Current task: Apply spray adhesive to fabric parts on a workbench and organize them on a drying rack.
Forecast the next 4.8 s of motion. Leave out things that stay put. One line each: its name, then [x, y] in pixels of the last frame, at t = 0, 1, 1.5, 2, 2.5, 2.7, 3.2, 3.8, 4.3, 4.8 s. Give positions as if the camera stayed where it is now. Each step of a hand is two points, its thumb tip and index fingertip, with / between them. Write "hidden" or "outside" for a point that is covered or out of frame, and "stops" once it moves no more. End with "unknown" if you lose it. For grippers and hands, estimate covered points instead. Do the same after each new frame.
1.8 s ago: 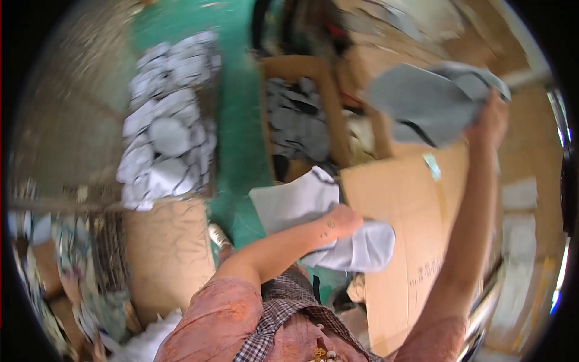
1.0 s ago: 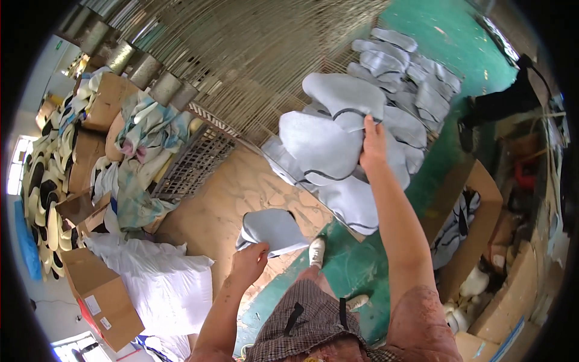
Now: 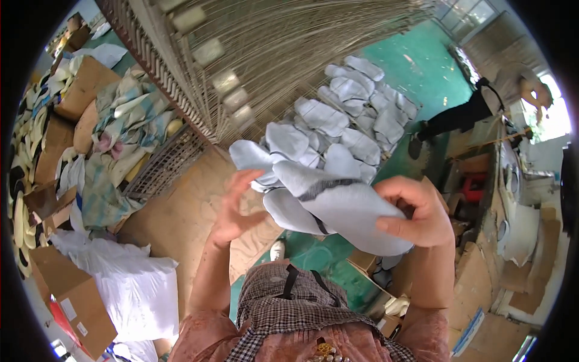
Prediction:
grey fabric piece with black trim: [348, 210] [360, 186] [376, 174] [411, 157] [363, 143] stops
grey fabric piece with black trim: hidden hidden hidden [298, 182] [309, 166] [319, 163] [318, 110] stops
left hand: [268, 205]/[260, 176] [371, 184]/[362, 168] [381, 164]/[387, 140] [322, 146]/[314, 142] [322, 144]/[322, 142] [336, 163]/[336, 160] [311, 214]/[303, 211] [329, 214]/[325, 211] [383, 277]/[381, 275] outside
right hand: [379, 223]/[376, 201] [357, 144]/[338, 156] [395, 157]/[393, 156] [414, 139]/[411, 140] [377, 159]/[381, 160] [365, 173]/[354, 174] [341, 103]/[337, 102] [401, 239]/[402, 236] outside outside

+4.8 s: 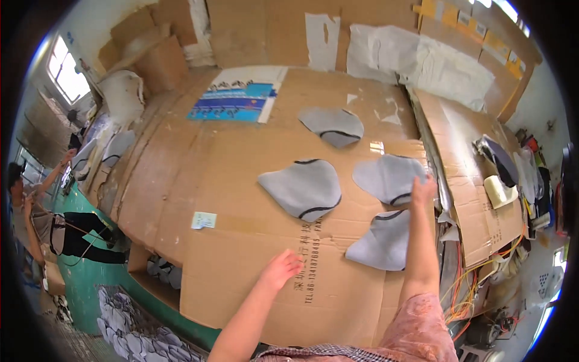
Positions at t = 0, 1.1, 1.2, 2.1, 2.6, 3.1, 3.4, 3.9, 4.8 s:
grey fabric piece with black trim: [303, 188] [314, 154] [312, 161] [240, 228] [125, 322] [111, 329] [116, 318] stops
grey fabric piece with black trim: [332, 126] [332, 126] [332, 126] [259, 161] [109, 280] [97, 307] [101, 307] stops
left hand: [288, 251]/[293, 254] [304, 166]/[306, 164] [305, 179]/[307, 178] [217, 259]/[222, 250] [127, 349]/[127, 346] [112, 345]/[113, 344] [118, 321]/[119, 320] [148, 360]/[153, 361] [150, 331]/[151, 327]
right hand: [417, 175]/[429, 176] [417, 199]/[425, 196] [406, 172]/[409, 173] [271, 143]/[278, 143] [98, 275]/[105, 272] [85, 311]/[88, 308] [99, 299]/[99, 291] [134, 297]/[137, 296] [292, 249]/[296, 241]

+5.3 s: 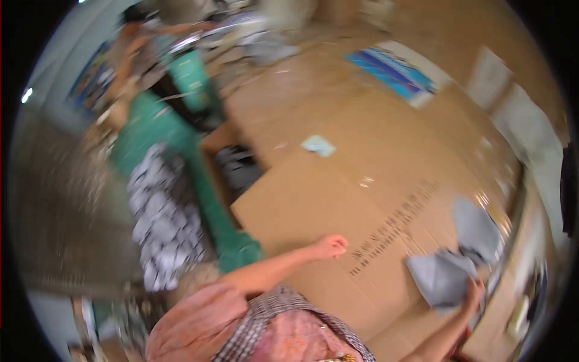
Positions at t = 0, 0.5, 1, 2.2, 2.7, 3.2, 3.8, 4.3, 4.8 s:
grey fabric piece with black trim: [155, 176] [155, 176] [155, 176] [155, 176] [166, 173] [169, 185] [164, 182] stops
grey fabric piece with black trim: [477, 232] [472, 227] hidden [131, 189] [138, 199] stops
grey fabric piece with black trim: [441, 278] [445, 255] [424, 218] [130, 212] [138, 218] stops
left hand: [344, 251]/[346, 247] [280, 241]/[279, 238] [239, 254]/[238, 253] [221, 300]/[219, 304] [178, 270]/[182, 273] [175, 262]/[178, 265] [177, 262]/[181, 265] [173, 260]/[178, 264] [172, 256]/[176, 259]
right hand: [469, 279]/[469, 279] [482, 226]/[489, 227] [459, 177]/[480, 169] [125, 191]/[130, 185] [174, 170]/[180, 164] [174, 183]/[180, 180] [163, 157]/[166, 157] [162, 152]/[166, 152] [158, 157]/[163, 154]

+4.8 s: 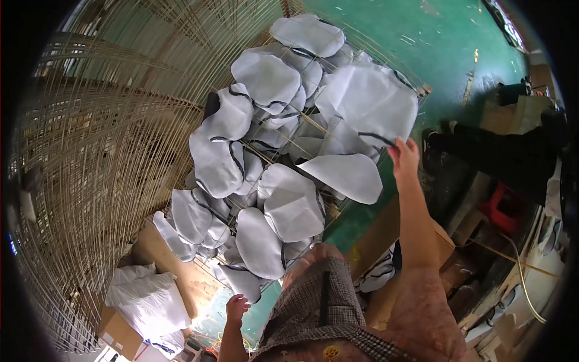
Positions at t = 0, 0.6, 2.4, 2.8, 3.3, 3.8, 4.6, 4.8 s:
grey fabric piece with black trim: [346, 176] [325, 174] [341, 178] stops
grey fabric piece with black trim: [375, 104] [359, 111] stops
grey fabric piece with black trim: [476, 335] [476, 335] [476, 335] [476, 335] [476, 335] [476, 335] [430, 357] [431, 356]
left hand: [245, 300]/[244, 296] [238, 306]/[237, 300] [219, 307]/[225, 312] [210, 294]/[209, 289] [249, 322]/[248, 317] [366, 284]/[363, 283] [492, 304]/[492, 299] [494, 303]/[493, 299]
right hand: [399, 138]/[404, 137] [344, 185]/[352, 164] [334, 277]/[335, 273] [416, 352]/[419, 350] [467, 318]/[465, 316] [463, 323]/[462, 321] outside outside/[407, 361]

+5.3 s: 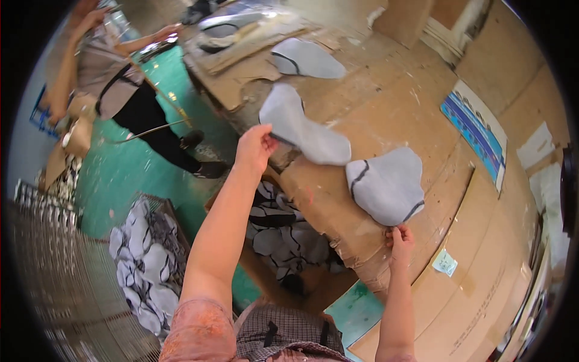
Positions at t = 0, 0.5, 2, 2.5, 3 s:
grey fabric piece with black trim: [387, 186] [367, 190] [129, 237] stops
grey fabric piece with black trim: [303, 127] [131, 336] [60, 249] [82, 242] [59, 280]
left hand: [267, 127]/[265, 128] [154, 317]/[154, 315] [93, 273]/[96, 271] [125, 242]/[130, 244] [156, 352]/[161, 351]
right hand: [395, 228]/[395, 225] [373, 188]/[375, 182] [161, 195]/[162, 193] [174, 196]/[176, 194] [68, 309]/[65, 310]

